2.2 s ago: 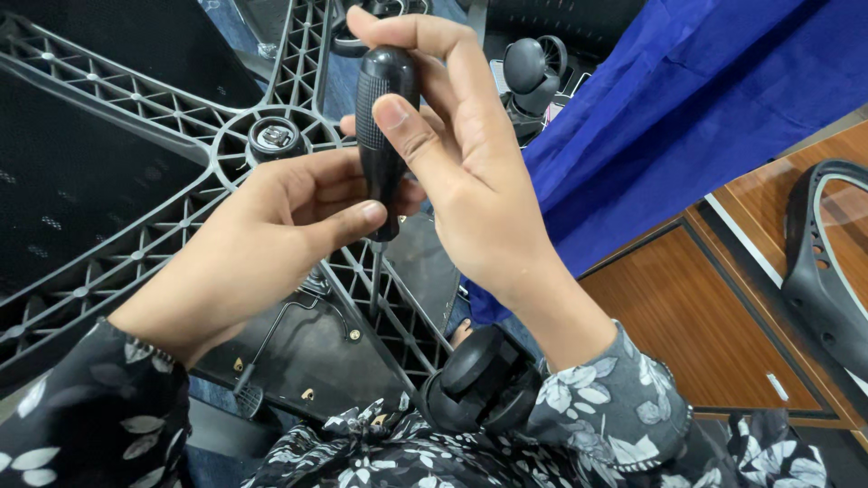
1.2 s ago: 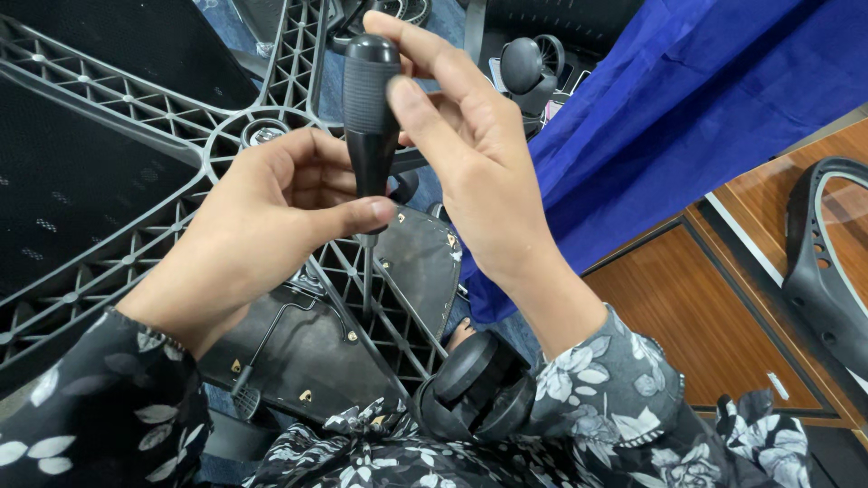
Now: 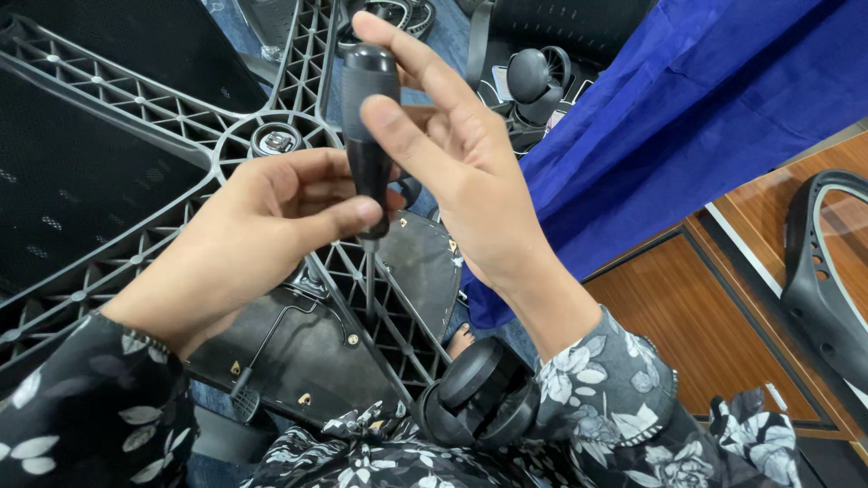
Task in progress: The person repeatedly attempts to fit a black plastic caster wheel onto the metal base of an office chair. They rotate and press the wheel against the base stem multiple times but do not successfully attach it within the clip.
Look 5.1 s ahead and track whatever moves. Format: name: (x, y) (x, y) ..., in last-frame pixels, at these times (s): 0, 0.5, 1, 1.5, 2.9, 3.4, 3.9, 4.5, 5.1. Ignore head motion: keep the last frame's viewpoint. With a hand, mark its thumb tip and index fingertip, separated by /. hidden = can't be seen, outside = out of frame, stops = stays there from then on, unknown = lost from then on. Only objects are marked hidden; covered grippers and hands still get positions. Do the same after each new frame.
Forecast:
black-handled screwdriver: (369, 156) (360, 157) (355, 173) (367, 207) (360, 201) (361, 176) (366, 182) (362, 179) (357, 186)
left hand: (374, 212)/(388, 188) (348, 194)/(391, 171) (349, 221)/(371, 178) (376, 266)/(359, 225) (400, 250)/(373, 196) (391, 235)/(373, 177) (350, 200)/(366, 119) (371, 243)/(348, 30) (337, 192)/(347, 100)
right hand: (374, 115)/(367, 28) (388, 103)/(356, 31) (361, 144)/(344, 63) (374, 172)/(336, 95) (356, 170)/(336, 105) (346, 180)/(362, 118) (396, 112)/(359, 67) (351, 165)/(347, 102) (402, 170)/(339, 85)

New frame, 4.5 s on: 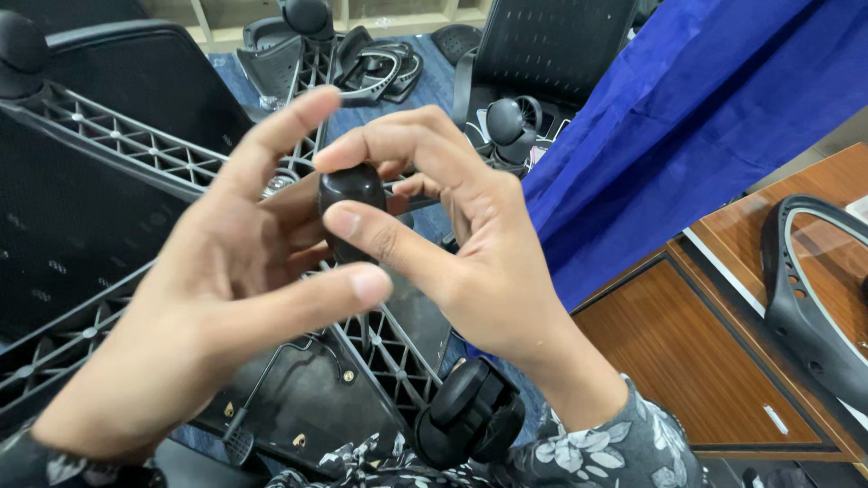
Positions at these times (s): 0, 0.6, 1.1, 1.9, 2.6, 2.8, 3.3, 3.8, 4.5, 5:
black-handled screwdriver: (353, 237) (348, 242) (336, 225) (364, 228) (357, 230) (355, 240) (343, 236) (378, 236) (346, 213) (362, 224)
left hand: (361, 295)/(338, 113) (331, 247)/(339, 165) (362, 237)/(341, 134) (347, 254)/(338, 149) (357, 267)/(374, 161) (325, 253)/(338, 154) (396, 272)/(387, 146) (383, 261)/(400, 184) (370, 260)/(360, 187) (354, 264)/(341, 220)
right hand: (343, 226)/(338, 173) (387, 230)/(330, 161) (335, 241)/(314, 174) (357, 256)/(356, 169) (346, 258)/(333, 194) (360, 241)/(339, 183) (315, 286)/(306, 173) (407, 211)/(353, 163) (328, 222)/(326, 155) (324, 250)/(348, 163)

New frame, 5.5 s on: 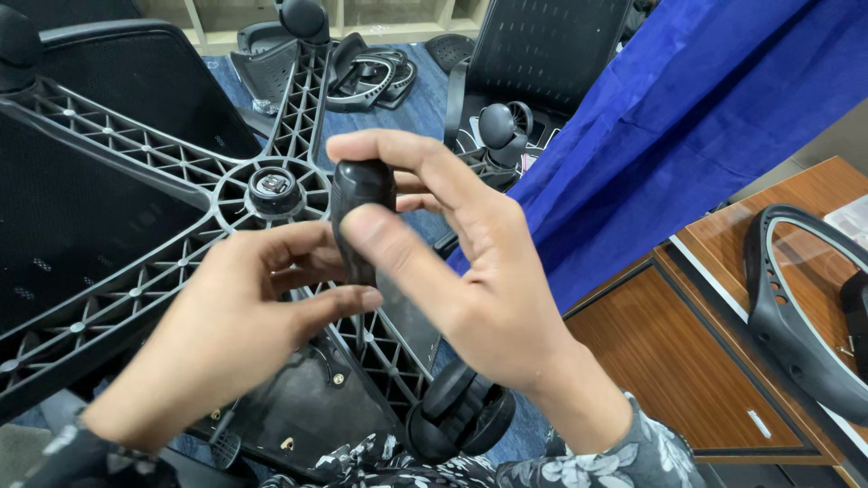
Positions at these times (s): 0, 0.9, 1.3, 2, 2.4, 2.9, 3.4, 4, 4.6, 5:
left hand: (370, 297)/(378, 264) (375, 315)/(367, 240) (373, 315)/(379, 262) (363, 297)/(361, 255) (376, 307)/(396, 261) (373, 306)/(372, 257) (373, 306)/(363, 274) (375, 293)/(369, 249) (344, 298)/(389, 240) (379, 297)/(380, 265)
right hand: (364, 222)/(342, 150) (342, 236)/(330, 174) (349, 256)/(357, 172) (333, 256)/(354, 176) (356, 227)/(371, 171) (351, 237)/(318, 180) (335, 238)/(338, 191) (332, 243)/(356, 168) (351, 229)/(346, 146) (388, 227)/(363, 169)

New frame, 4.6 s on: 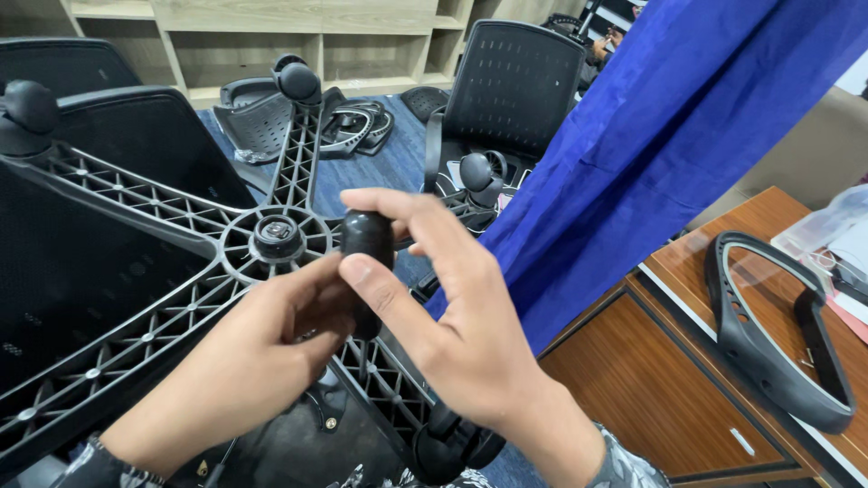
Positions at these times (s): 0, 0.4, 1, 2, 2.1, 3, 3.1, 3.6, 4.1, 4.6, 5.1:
black-handled screwdriver: (366, 278) (364, 279) (402, 271) (378, 280) (371, 284) (379, 273) (372, 275) (385, 279) (387, 282) (374, 282) (305, 277)
left hand: (344, 332)/(383, 276) (376, 329)/(375, 299) (389, 324)/(406, 275) (379, 322)/(390, 285) (375, 332)/(367, 308) (377, 326)/(347, 296) (386, 327)/(356, 295) (385, 330)/(370, 276) (373, 338)/(375, 277) (368, 322)/(380, 274) (343, 325)/(336, 288)
right hand: (356, 267)/(349, 199) (387, 264)/(365, 218) (397, 273)/(410, 208) (413, 265)/(398, 212) (401, 274)/(398, 196) (383, 300)/(399, 230) (370, 299)/(406, 252) (407, 282)/(414, 225) (391, 304)/(413, 234) (429, 254)/(394, 218) (522, 124)/(507, 120)

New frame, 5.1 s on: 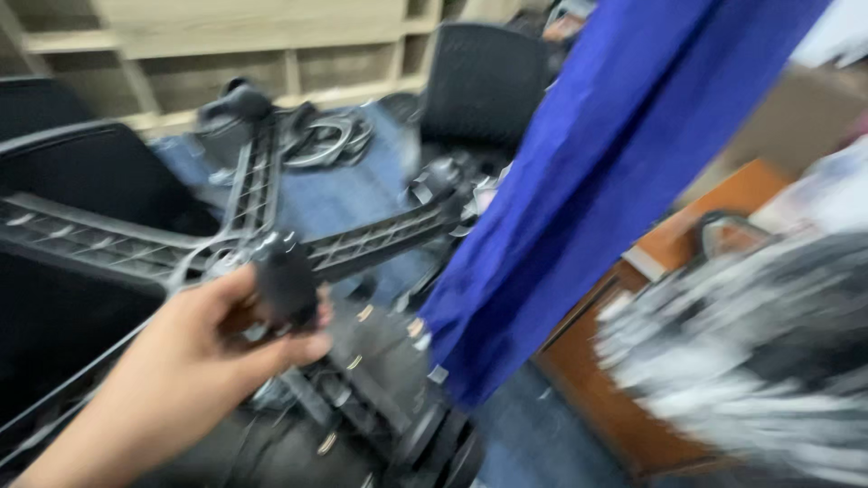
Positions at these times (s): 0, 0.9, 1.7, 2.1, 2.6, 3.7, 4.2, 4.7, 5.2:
black-handled screwdriver: (289, 291) (331, 288) (347, 271) (366, 277) (361, 293) (342, 289) (351, 280) (389, 294) (380, 292)
five-legged chair base with casters: (228, 264) (228, 264) (228, 264) (228, 264) (228, 264) (228, 264) (228, 264) (316, 258) (293, 267)
left hand: (329, 340)/(322, 301) (351, 341)/(349, 304) (379, 319)/(349, 281) (384, 317)/(345, 289) (370, 339)/(353, 319) (361, 343)/(381, 310) (373, 333)/(375, 274) (381, 345)/(347, 330) (386, 342)/(391, 294)
right hand: (497, 129)/(484, 124) (604, 72)/(570, 77) (364, 253)/(374, 231) (358, 240)/(364, 200) (354, 248)/(330, 209) (353, 247)/(319, 214) (364, 244)/(334, 217) (385, 275)/(408, 263) (378, 272)/(383, 229)

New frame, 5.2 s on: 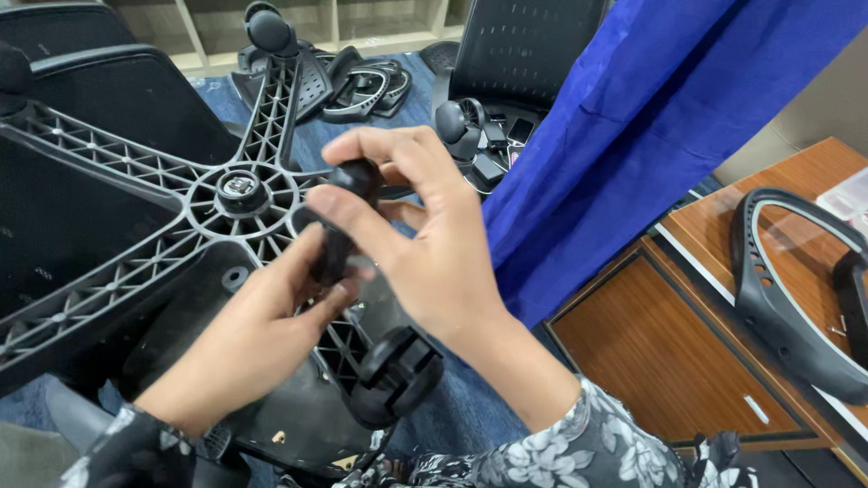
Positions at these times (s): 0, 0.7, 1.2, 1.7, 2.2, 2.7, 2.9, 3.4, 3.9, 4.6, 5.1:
black-handled screwdriver: (339, 233) (307, 240) (281, 252) (295, 235) (276, 259) (262, 248) (267, 253) (264, 264) (254, 282) (284, 279) (266, 279)
five-legged chair base with casters: (241, 198) (211, 214) (252, 208) (272, 199) (278, 210) (259, 203) (255, 202) (231, 221) (228, 227) (254, 221) (254, 225)
left hand: (352, 287)/(362, 242) (302, 287)/(337, 282) (274, 290)/(308, 286) (314, 287)/(302, 250) (314, 304)/(285, 271) (282, 301)/(251, 273) (296, 318)/(278, 257) (274, 331)/(280, 288) (273, 345)/(281, 301) (273, 328)/(293, 290) (272, 331)/(300, 299)
right hand: (322, 205)/(331, 162) (305, 190)/(288, 154) (256, 220)/(260, 175) (276, 199)/(289, 155) (248, 234)/(235, 184) (239, 241)/(228, 203) (223, 229)/(242, 219) (193, 257)/(223, 217) (171, 287)/(190, 238) (221, 287)/(245, 252) (218, 292)/(234, 237)

